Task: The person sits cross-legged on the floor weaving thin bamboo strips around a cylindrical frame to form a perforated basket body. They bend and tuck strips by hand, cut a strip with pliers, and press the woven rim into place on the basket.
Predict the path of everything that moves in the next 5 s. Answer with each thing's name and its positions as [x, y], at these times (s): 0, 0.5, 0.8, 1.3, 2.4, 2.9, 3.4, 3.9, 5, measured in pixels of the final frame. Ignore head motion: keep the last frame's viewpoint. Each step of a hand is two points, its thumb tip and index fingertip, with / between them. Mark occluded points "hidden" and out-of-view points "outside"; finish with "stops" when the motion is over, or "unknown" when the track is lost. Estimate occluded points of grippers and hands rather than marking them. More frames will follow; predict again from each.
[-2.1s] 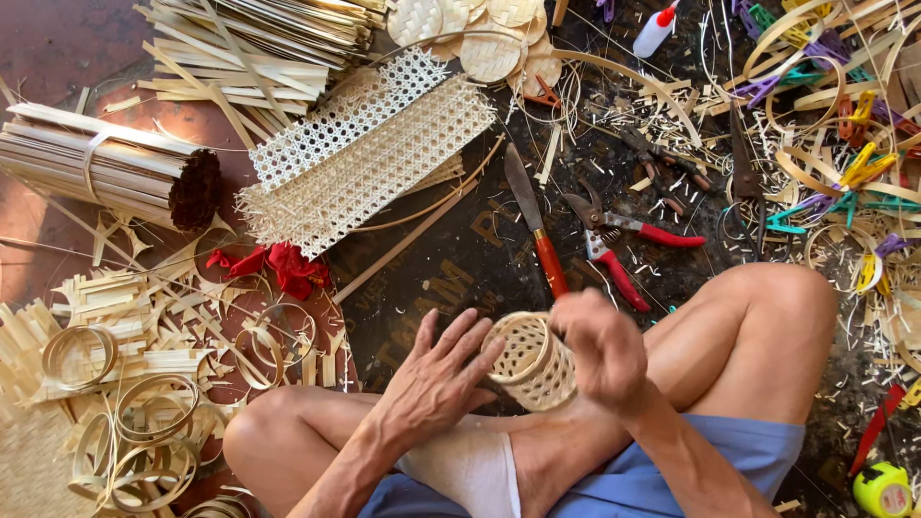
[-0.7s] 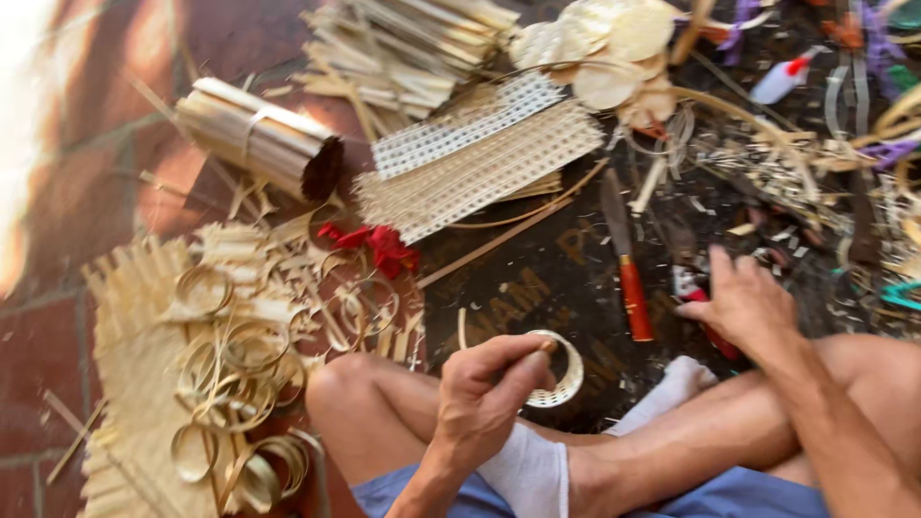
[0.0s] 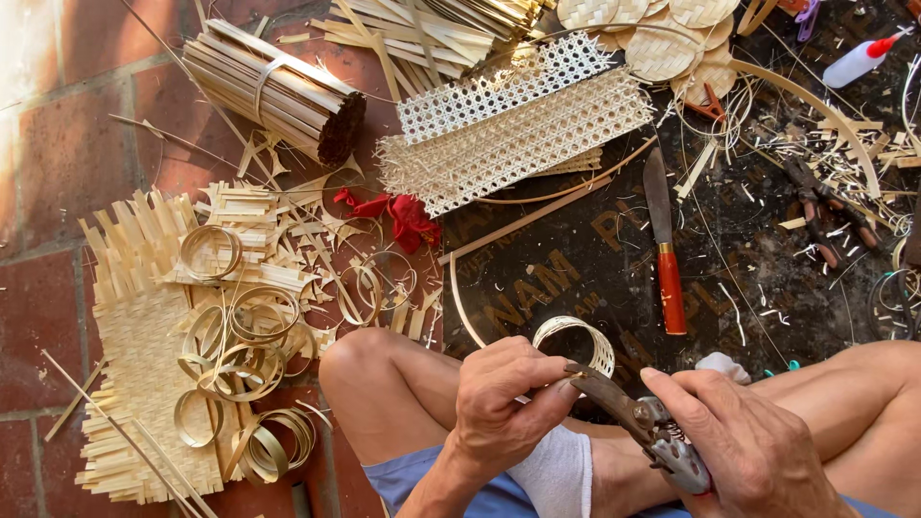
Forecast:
small perforated cylindrical basket: [574, 348] [574, 348] [574, 348] [565, 333] [568, 318] [567, 317] [567, 319] [563, 327] [569, 347]
red-handled cutting pliers: [659, 435] [721, 291] [724, 283] [730, 292] stops
thin bamboo rim strip: [460, 308] [478, 311] [486, 318] [530, 354] [571, 308] [568, 291] [568, 291] [562, 305] [576, 352]
left hand: [575, 383]/[573, 370] [540, 376]/[545, 365] [415, 382]/[432, 365] [362, 417]/[380, 410] [540, 390]/[556, 377] [539, 371]/[555, 355] [546, 360]/[546, 358] [543, 379]/[547, 369] [541, 407]/[533, 393]
right hand: [677, 442]/[655, 360] [714, 318]/[721, 278] [682, 311]/[710, 265] [551, 304]/[533, 300] [603, 404]/[600, 389] [593, 389]/[594, 376] [596, 391]/[594, 376] [598, 396]/[590, 377] [605, 431]/[606, 426]

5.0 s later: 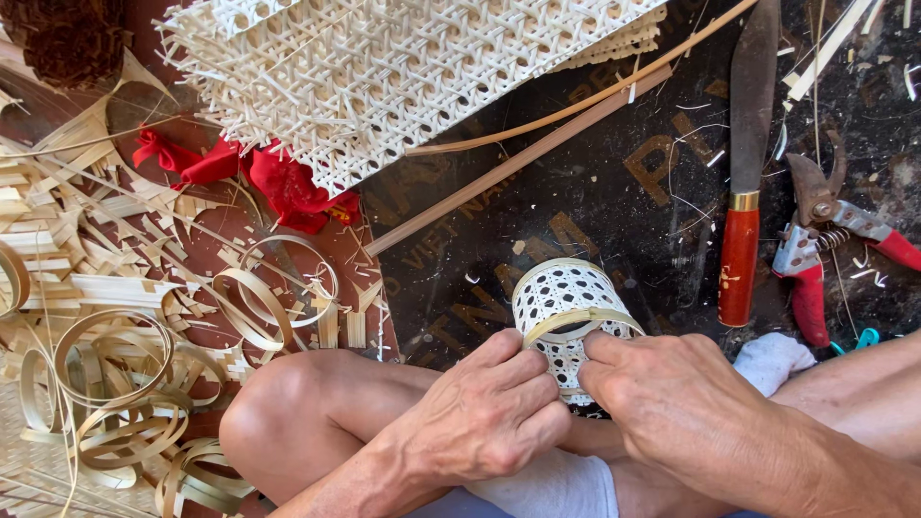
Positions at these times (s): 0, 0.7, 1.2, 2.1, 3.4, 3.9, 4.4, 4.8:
small perforated cylindrical basket: [573, 319] [579, 325] [577, 316] [581, 305] [578, 304] [567, 315] [555, 309] [537, 318]
thin bamboo rim strip: [578, 315] [581, 312] [578, 295] [583, 273] [585, 273] [566, 281] [557, 280] [537, 293]
left hand: [542, 431]/[531, 421] [546, 433]/[563, 399] [548, 423]/[566, 384] [553, 404]/[565, 370] [553, 403]/[568, 368] [542, 396]/[565, 362] [519, 401]/[552, 357] [488, 397]/[491, 386]
right hand: [616, 406]/[616, 395] [669, 396]/[652, 371] [622, 365]/[643, 331] [629, 333]/[654, 315] [616, 352]/[623, 351] [601, 354]/[599, 333] [594, 386]/[585, 359] [584, 395]/[572, 375]

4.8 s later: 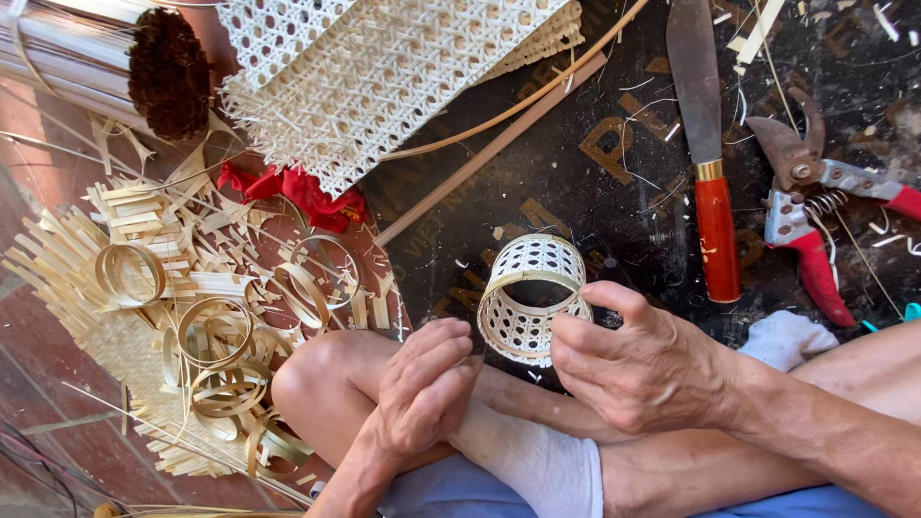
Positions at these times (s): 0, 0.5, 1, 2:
small perforated cylindrical basket: [535, 299] [540, 294] [570, 294] [570, 306]
thin bamboo rim strip: [534, 276] [539, 276] [572, 284] [575, 322]
left hand: [485, 372]/[478, 359] [509, 393]/[525, 352] [527, 403]/[540, 362] [530, 414]/[532, 377]
right hand: [583, 376]/[570, 355] [583, 379]/[571, 354] [616, 385]/[585, 351] [616, 391]/[602, 361]

